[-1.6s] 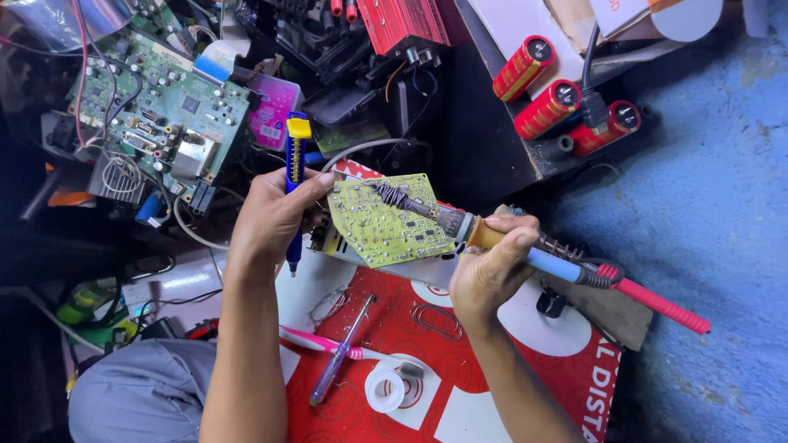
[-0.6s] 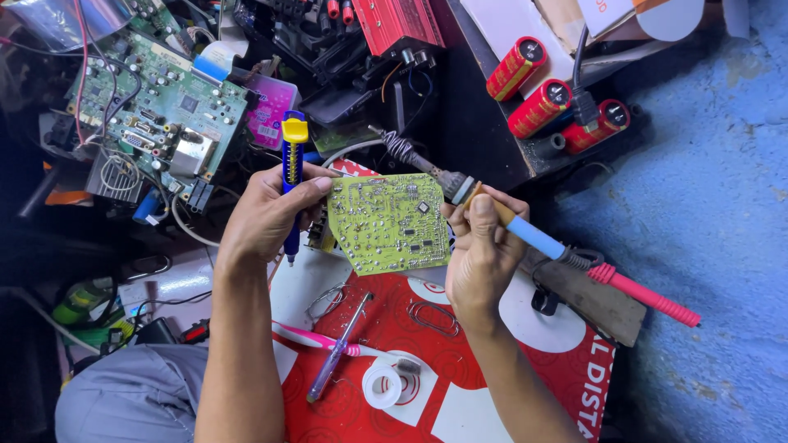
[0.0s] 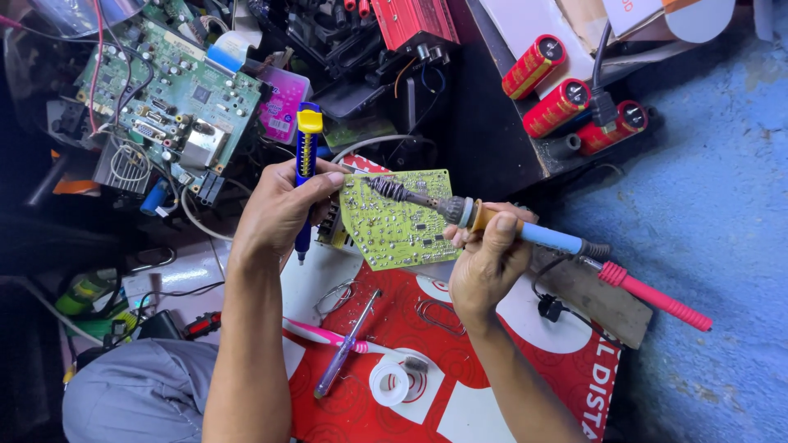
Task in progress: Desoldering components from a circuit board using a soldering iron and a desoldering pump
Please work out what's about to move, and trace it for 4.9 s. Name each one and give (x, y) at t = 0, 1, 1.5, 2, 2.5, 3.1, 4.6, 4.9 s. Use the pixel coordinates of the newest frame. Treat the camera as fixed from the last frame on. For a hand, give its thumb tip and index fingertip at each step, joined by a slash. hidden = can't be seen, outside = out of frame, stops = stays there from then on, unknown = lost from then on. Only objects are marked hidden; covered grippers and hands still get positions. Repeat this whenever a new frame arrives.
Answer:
blue-handled soldering iron: (489, 220) (484, 223) (483, 229) (484, 225) (485, 228) (483, 232) (474, 244) (476, 251)
right hand: (508, 216)/(486, 204) (504, 212)/(488, 217) (489, 210)/(490, 220) (490, 203)/(483, 214) (491, 208)/(489, 217) (492, 213)/(492, 221) (480, 233)/(483, 237) (477, 247)/(481, 248)

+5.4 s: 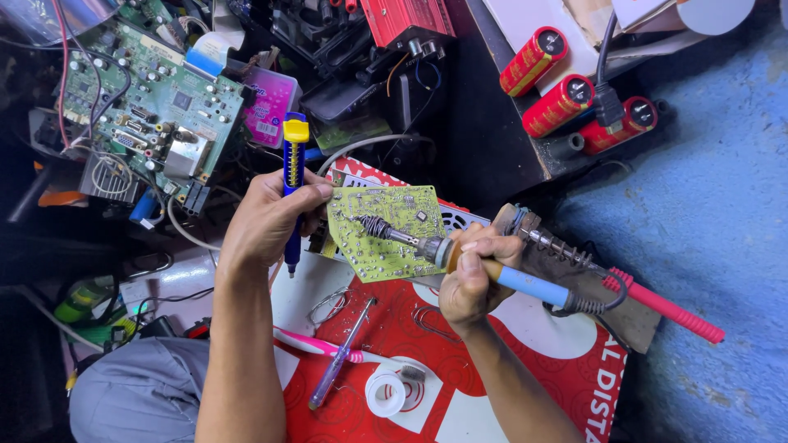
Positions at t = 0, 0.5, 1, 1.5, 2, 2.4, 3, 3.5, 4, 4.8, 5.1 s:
blue-handled soldering iron: (468, 260) (443, 290) (444, 285) (449, 261) (435, 293) (428, 309) (430, 292) stops
blue and yellow desoldering pump: (293, 192) (295, 195) (297, 197) (294, 201) (289, 201) (290, 204) (291, 204) (286, 222) stops
left hand: (330, 192)/(332, 191) (329, 194)/(330, 194) (333, 197)/(333, 197) (333, 200)/(334, 202) (324, 199)/(322, 197) (325, 203)/(324, 207) (326, 201)/(321, 201) (321, 206)/(317, 218) (321, 204)/(317, 215) (321, 204)/(314, 217) (320, 203)/(311, 218)
right hand: (471, 255)/(476, 258) (429, 294)/(440, 289) (427, 277)/(436, 277) (439, 254)/(447, 252) (423, 299)/(436, 282) (409, 315)/(422, 296) (418, 303)/(422, 284) (414, 305)/(421, 290) (418, 303)/(426, 284) stops

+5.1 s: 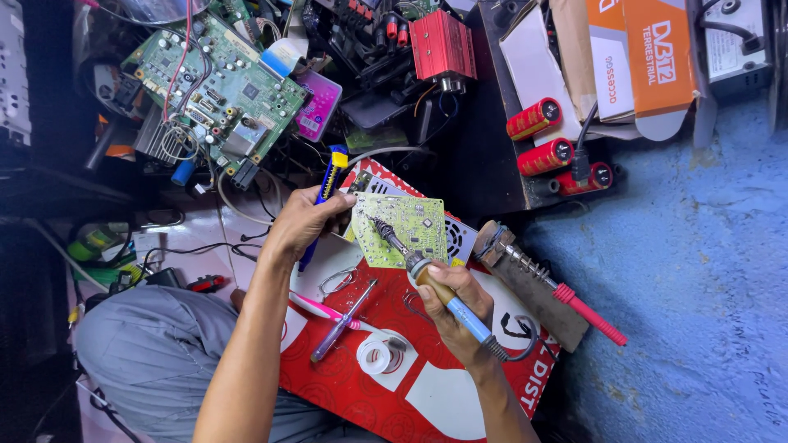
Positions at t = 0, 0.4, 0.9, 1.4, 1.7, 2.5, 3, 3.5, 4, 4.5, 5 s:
blue-handled soldering iron: (437, 283) (435, 284) (436, 284) (440, 283) (444, 279) (452, 274) (446, 276) stops
right hand: (424, 289)/(431, 273) (422, 291)/(430, 274) (424, 289)/(431, 277) (424, 288)/(431, 272) (430, 281)/(434, 268) (440, 274)/(440, 262) (436, 278)/(439, 266) stops

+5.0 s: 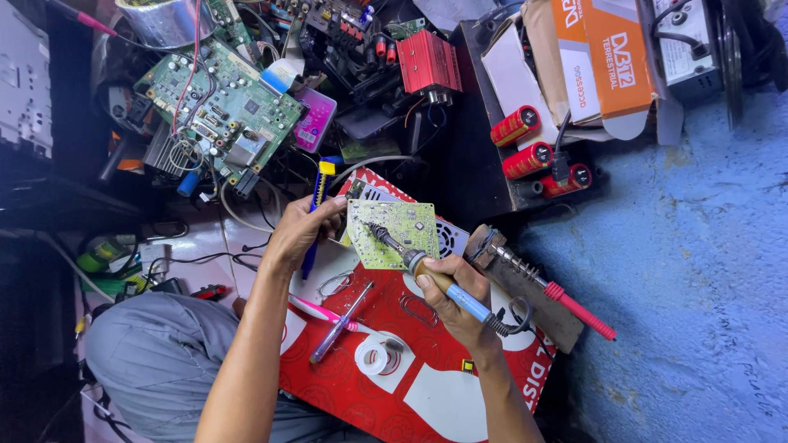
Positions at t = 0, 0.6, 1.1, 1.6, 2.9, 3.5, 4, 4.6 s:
left hand: (347, 198)/(342, 210) (337, 198)/(335, 206) (330, 196)/(332, 205) (333, 197)/(332, 208) (337, 199)/(332, 206) (344, 204)/(334, 208) stops

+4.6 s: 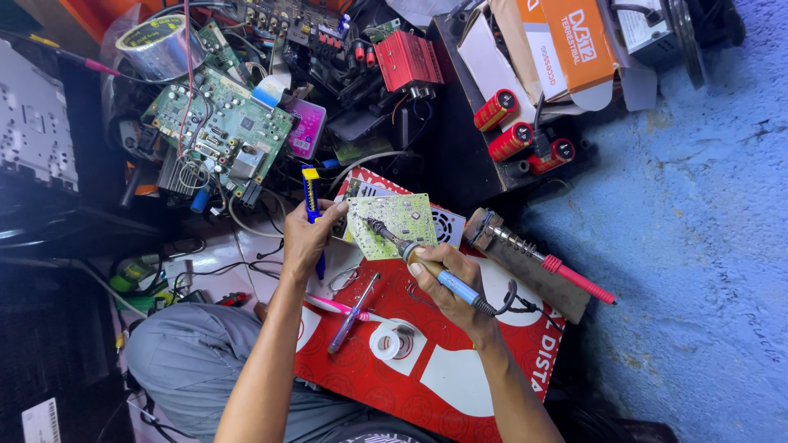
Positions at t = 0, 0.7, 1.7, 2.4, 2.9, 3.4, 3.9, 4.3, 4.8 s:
blue and yellow desoldering pump: (315, 221) (315, 222) (316, 222) (287, 208) (268, 208) (259, 188) (292, 179) (295, 178) (299, 179)
left hand: (347, 205)/(336, 210) (346, 206)/(335, 210) (345, 206)/(334, 209) (302, 188)/(305, 202) (277, 193)/(281, 208) (275, 169)/(260, 174) (301, 159)/(291, 165) (304, 161)/(296, 166) (309, 163)/(301, 166)

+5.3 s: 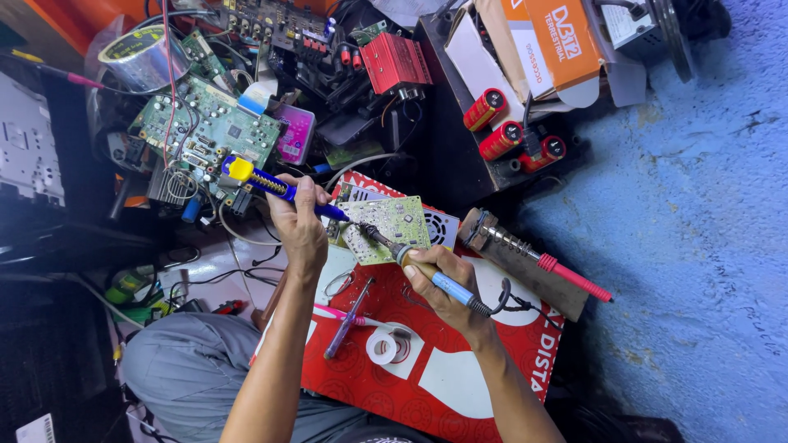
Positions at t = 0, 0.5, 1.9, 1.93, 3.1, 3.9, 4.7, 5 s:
blue and yellow desoldering pump: (286, 192) (257, 207) (313, 228) (313, 228) (311, 232) (290, 228) (266, 224) (254, 215)
left hand: (305, 178)/(298, 179) (275, 186)/(267, 194) (347, 217)/(340, 218) (347, 217)/(340, 218) (342, 220)/(335, 222) (310, 214)/(303, 213) (283, 214)/(283, 221) (271, 200)/(270, 200)

